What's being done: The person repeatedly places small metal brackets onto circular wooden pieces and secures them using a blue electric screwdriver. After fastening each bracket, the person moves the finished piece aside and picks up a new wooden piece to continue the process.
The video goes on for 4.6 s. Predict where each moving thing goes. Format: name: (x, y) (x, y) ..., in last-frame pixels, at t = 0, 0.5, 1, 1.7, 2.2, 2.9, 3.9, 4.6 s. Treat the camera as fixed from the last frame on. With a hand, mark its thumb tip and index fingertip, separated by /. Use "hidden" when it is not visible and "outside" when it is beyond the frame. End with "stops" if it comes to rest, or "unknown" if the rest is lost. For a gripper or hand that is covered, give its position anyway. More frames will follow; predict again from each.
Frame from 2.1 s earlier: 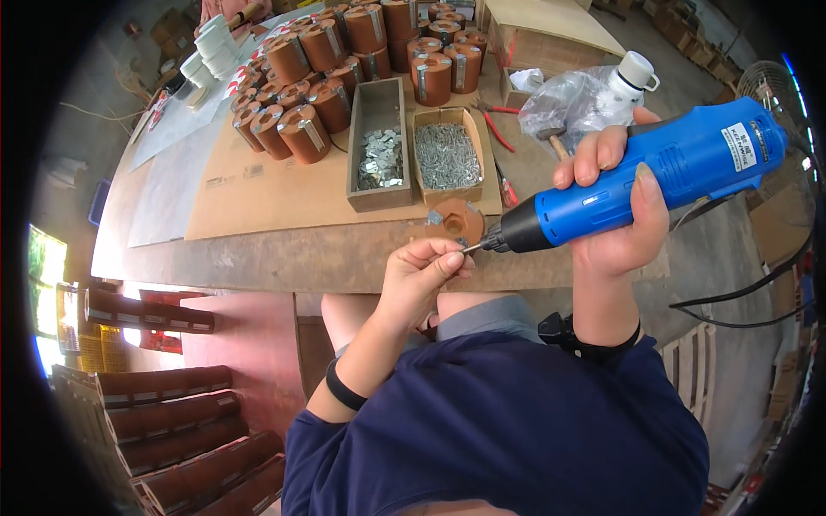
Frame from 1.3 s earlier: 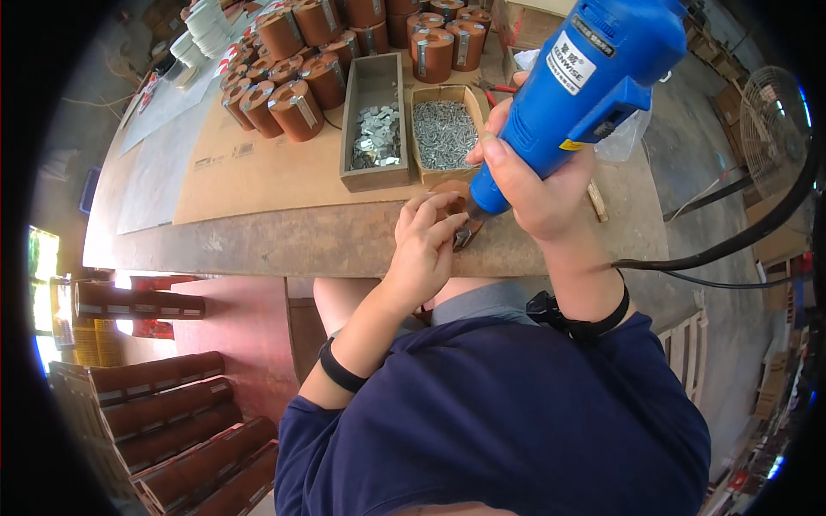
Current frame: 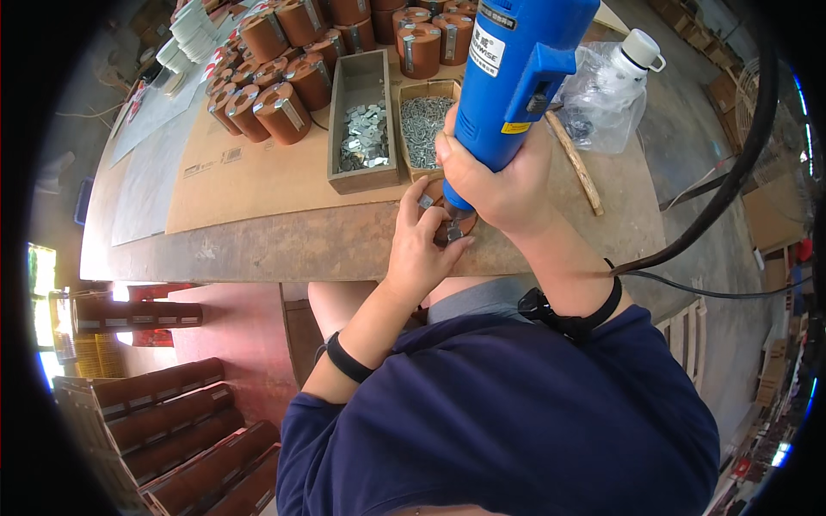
blue electric screwdriver: (506, 88) (502, 89) (572, 129) (551, 188) stops
brown cylindrical wooden piece: (447, 213) (446, 214) (447, 210) (443, 217) (437, 227) (444, 212) stops
small metal bracket: hidden hidden hidden (439, 173) hidden hidden hidden (442, 232)
left hand: (468, 244)/(447, 219) (469, 243)/(447, 222) (462, 244)/(450, 218) (437, 251)/(437, 218) (451, 256)/(436, 230) (395, 149)/(387, 144) (434, 214)/(433, 207) (446, 243)/(445, 215)
right hand: (447, 141)/(459, 109) (447, 141)/(455, 106) (560, 114)/(563, 95) (546, 167)/(550, 170) stops

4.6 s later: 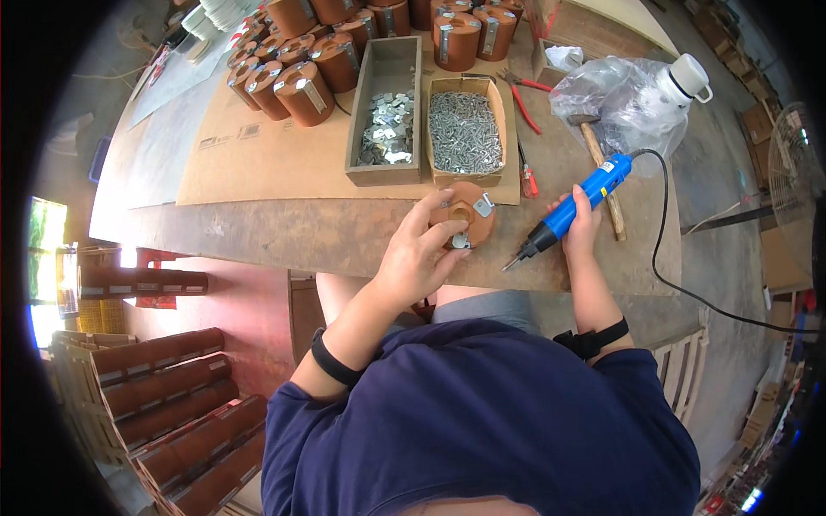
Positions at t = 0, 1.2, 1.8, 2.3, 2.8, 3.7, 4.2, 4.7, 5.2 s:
blue electric screwdriver: (574, 206) (574, 207) (575, 208) (574, 205) (573, 202) (672, 208) (675, 226) (644, 167) (587, 133)
left hand: (462, 253)/(465, 224) (464, 258)/(467, 233) (478, 159)/(472, 126) (465, 157)/(463, 148) (478, 136)/(467, 131) (466, 247)/(471, 241) (468, 257)/(475, 256) (468, 248)/(470, 232) (453, 247)/(465, 229)
right hand: (577, 188)/(574, 190) (577, 187)/(574, 189) (576, 188)/(573, 191) (576, 190)/(572, 193) (573, 188)/(575, 189) (676, 206)/(681, 134) (693, 232)/(690, 146) (568, 186)/(606, 100) (491, 172)/(526, 130)

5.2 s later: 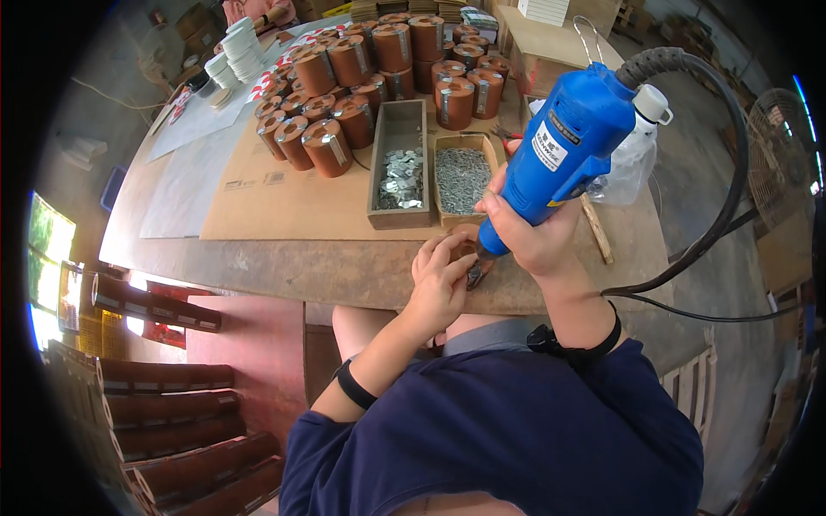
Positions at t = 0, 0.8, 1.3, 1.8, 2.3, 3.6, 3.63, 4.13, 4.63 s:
blue electric screwdriver: (552, 161) (510, 152) (498, 145) (542, 151) (588, 209) (565, 235) stops
left hand: (460, 276)/(470, 260) (486, 285)/(471, 248) (485, 281)/(469, 254) (483, 281)/(468, 257) (475, 284)/(470, 256) (484, 278)/(474, 232) (485, 277)/(479, 231) (501, 278)/(491, 232) (497, 277)/(491, 233)
right hand: (487, 197)/(510, 165) (461, 201)/(475, 163) (452, 202)/(470, 158) (491, 188)/(507, 146) (583, 191)/(584, 189) (562, 219)/(562, 224) stops

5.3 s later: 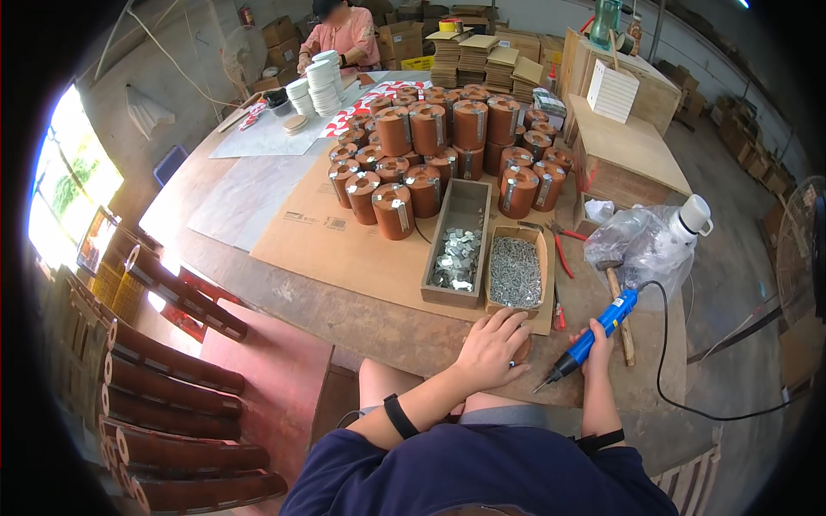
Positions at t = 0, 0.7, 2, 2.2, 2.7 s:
brown cylindrical wooden piece: (508, 344) (509, 342) (530, 135) (537, 131) (529, 135)
left hand: (526, 366)/(531, 324) (503, 370)/(507, 338) (523, 150)/(520, 126) (524, 160)/(517, 113) (332, 247)/(304, 197)
right hand: (594, 320)/(591, 324) (592, 322)/(589, 327) (583, 337)/(585, 332) (585, 337)/(586, 334) (601, 325)/(594, 320)

